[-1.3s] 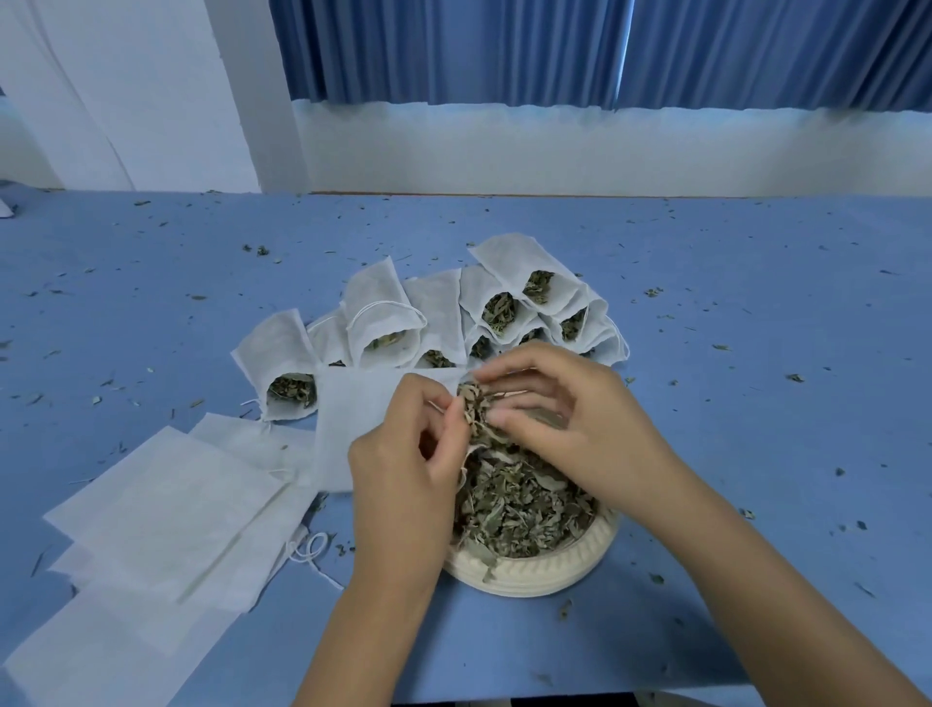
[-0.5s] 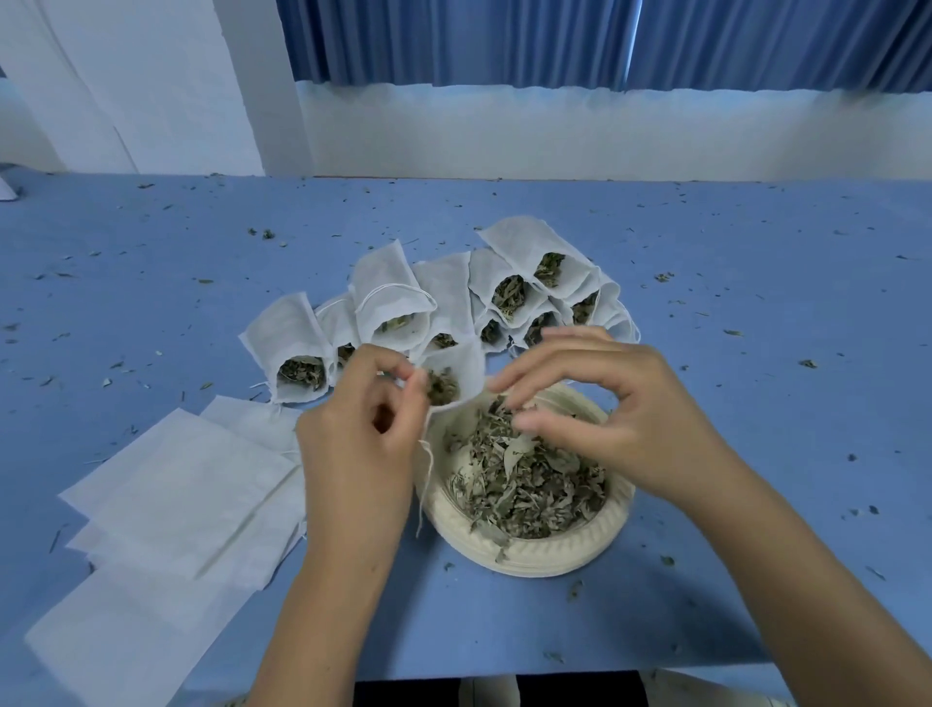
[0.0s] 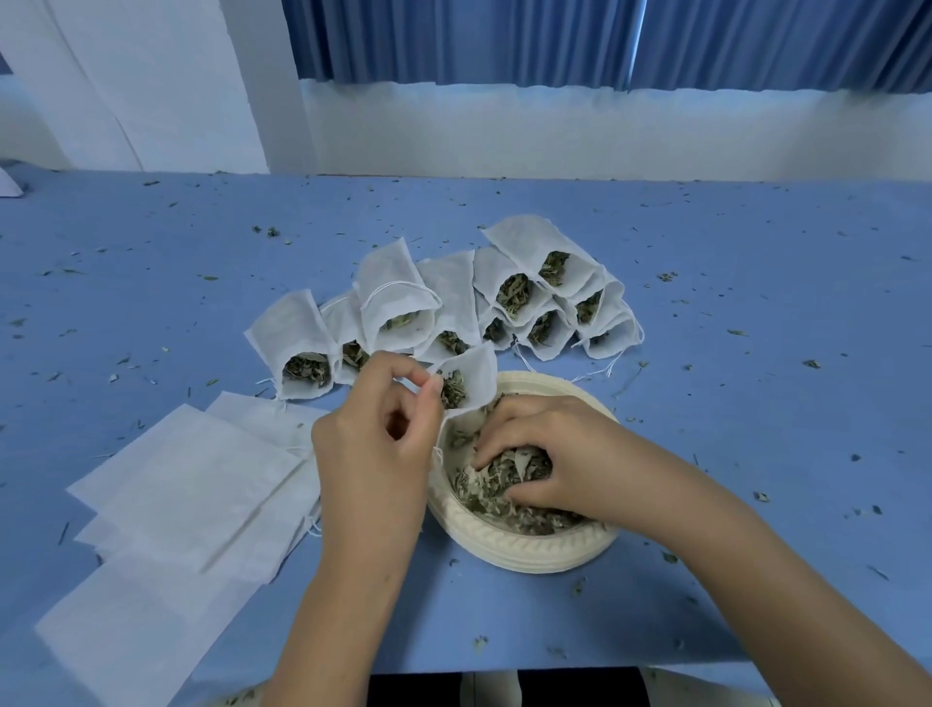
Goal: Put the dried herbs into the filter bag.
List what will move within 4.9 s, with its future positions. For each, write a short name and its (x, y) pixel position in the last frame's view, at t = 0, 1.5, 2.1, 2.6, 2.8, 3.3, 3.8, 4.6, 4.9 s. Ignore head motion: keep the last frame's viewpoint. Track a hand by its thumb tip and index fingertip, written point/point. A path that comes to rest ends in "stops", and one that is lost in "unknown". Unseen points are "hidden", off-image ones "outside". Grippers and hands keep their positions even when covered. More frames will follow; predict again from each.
white drawstring filter bag: (454, 385) (393, 426) (385, 447) (490, 411) (492, 409) (477, 398) (474, 390) (439, 384) (466, 395)
dried green herbs: (515, 478) (538, 417) (539, 437) (527, 469) (527, 469) (527, 469) (527, 469) (527, 469) (532, 442)
left hand: (437, 378)/(431, 398) (488, 386)/(483, 401) (487, 378)/(490, 397) (482, 377)/(484, 394) (477, 371)/(482, 390) (461, 367)/(461, 391) (450, 357)/(452, 380) (415, 365)/(414, 383) (445, 381)/(447, 403)
right hand: (494, 492)/(462, 461) (519, 413)/(517, 384) (494, 416)/(495, 420) (502, 402)/(507, 389) (481, 398)/(485, 394) (509, 388)/(512, 403) (496, 400)/(505, 403) (530, 479)/(516, 414) (514, 453)/(495, 433)

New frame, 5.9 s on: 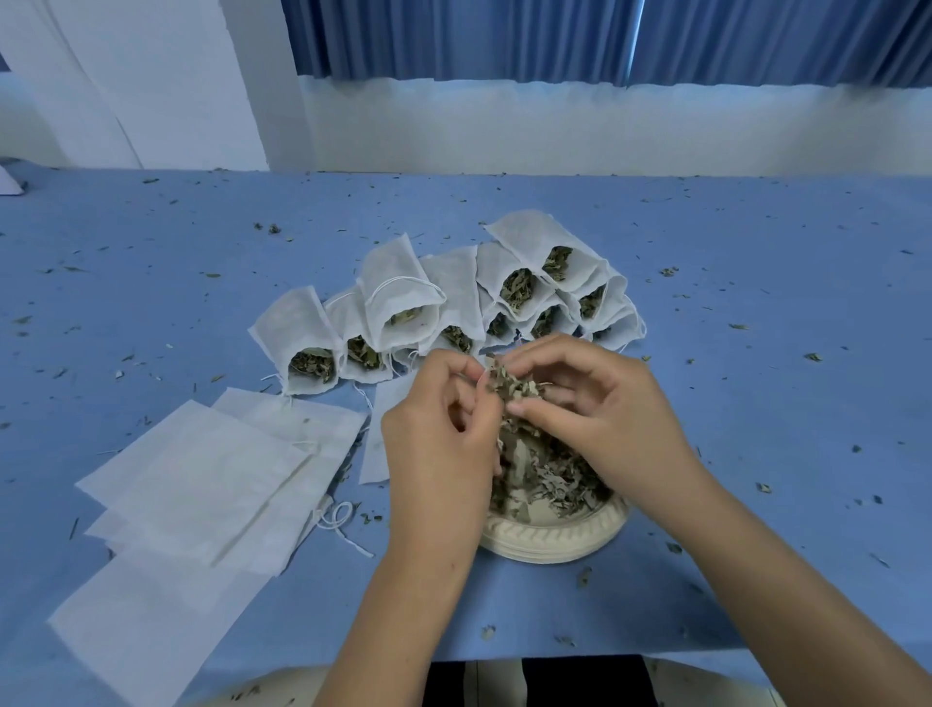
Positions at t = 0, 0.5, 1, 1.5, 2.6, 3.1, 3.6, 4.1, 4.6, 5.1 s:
white drawstring filter bag: (384, 417) (404, 400) (389, 417) (520, 395) (384, 344) (468, 393) (403, 405) (394, 432) (380, 439) (488, 381)
dried green herbs: (518, 391) (526, 386) (529, 396) (559, 461) (512, 448) (521, 443) (545, 410) (551, 453) (537, 466) (537, 466)
left hand: (481, 383)/(491, 386) (492, 368)/(498, 383) (492, 368)/(497, 384) (497, 362)/(506, 378) (335, 305)/(344, 322) (434, 361)/(431, 377) (506, 374)/(513, 389) (527, 377)/(529, 395) (491, 360)/(501, 381) (457, 344)/(466, 372)
right hand: (504, 408)/(503, 374) (534, 406)/(514, 362) (541, 404)/(526, 381) (577, 377)/(524, 371) (518, 476)/(524, 470) (506, 455)/(499, 434) (532, 402)/(512, 391) (516, 394)/(504, 391) (509, 386)/(510, 378) (498, 407)/(510, 388)

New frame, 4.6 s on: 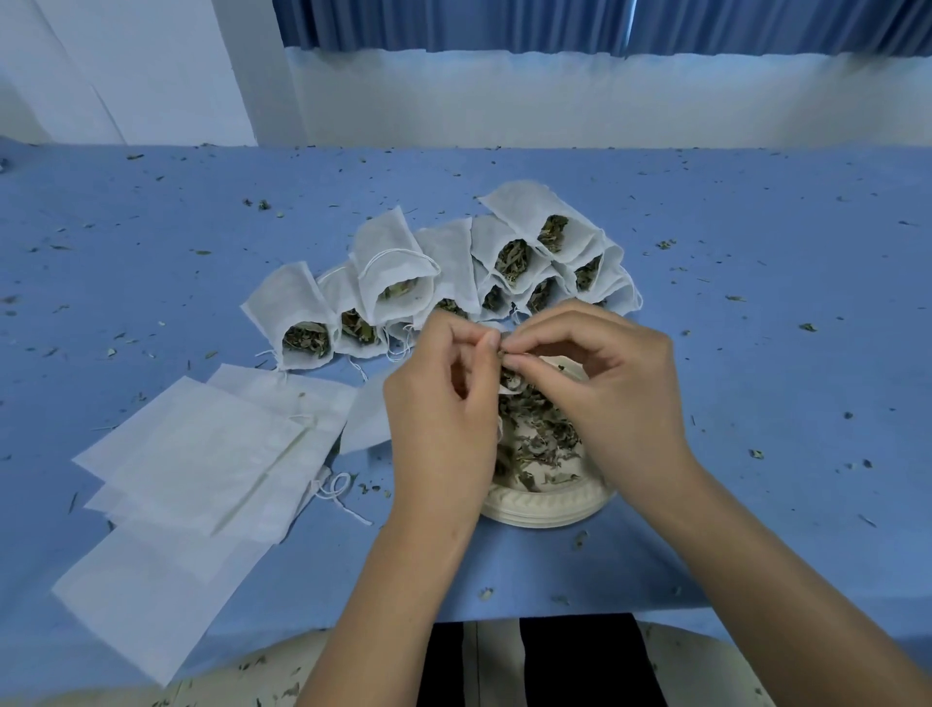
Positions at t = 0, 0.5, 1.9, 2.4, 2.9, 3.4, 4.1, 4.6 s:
white drawstring filter bag: (376, 408) (483, 350) (483, 363) (375, 423) (375, 391) (462, 349) (376, 389) (375, 387)
dried green herbs: (536, 426) (536, 426) (541, 336) (529, 448) (529, 448) (513, 439) (525, 360) (512, 358)
left hand: (486, 328)/(496, 349) (451, 313)/(461, 340) (462, 330)/(465, 350) (493, 328)/(497, 349) (490, 329)/(493, 351) (431, 321)/(436, 340) (480, 333)/(482, 356) (486, 325)/(487, 353)
right hand: (505, 354)/(505, 346) (493, 376)/(505, 357) (521, 347)/(516, 312) (499, 354)/(488, 351) (501, 363)/(468, 399) (501, 460)/(482, 409) (514, 389)/(515, 341) (513, 366)/(515, 353)

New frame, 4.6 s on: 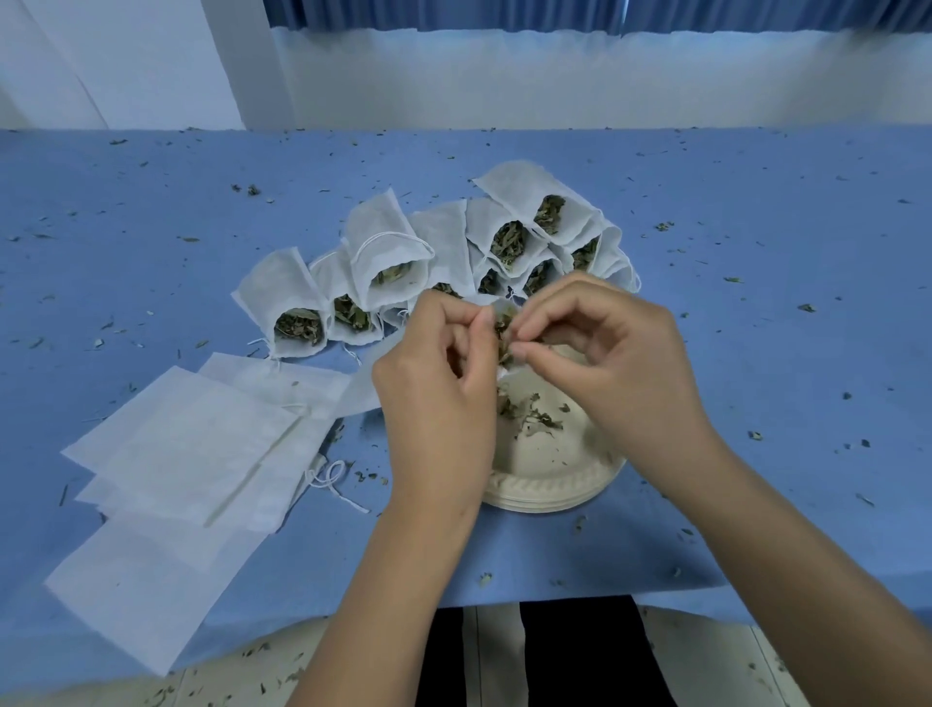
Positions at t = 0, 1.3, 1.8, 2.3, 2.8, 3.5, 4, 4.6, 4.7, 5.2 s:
white drawstring filter bag: (370, 373) (429, 336) (431, 336) (440, 338) (477, 362) (468, 355) (442, 344) (462, 367) (457, 376) (410, 276)
dried green herbs: (510, 341) (478, 421) (478, 421) (496, 437) (496, 307) (470, 349) (446, 348) (466, 367) (463, 376) hidden
left hand: (483, 308)/(484, 336) (384, 307)/(389, 339) (389, 307)/(394, 338) (402, 311)/(407, 343) (447, 324)/(455, 354) (432, 314)/(442, 342) (406, 318)/(412, 351) (432, 328)/(442, 356) (430, 331)/(440, 356) (401, 205)/(388, 238)
right hand: (511, 350)/(513, 336) (517, 391)/(527, 353) (495, 469)/(442, 399) (479, 456)/(468, 449) (483, 327)/(501, 308) (489, 354)/(471, 345) (521, 440)/(512, 441) (467, 336)/(461, 337) (459, 352)/(450, 361) (430, 299)/(418, 327)

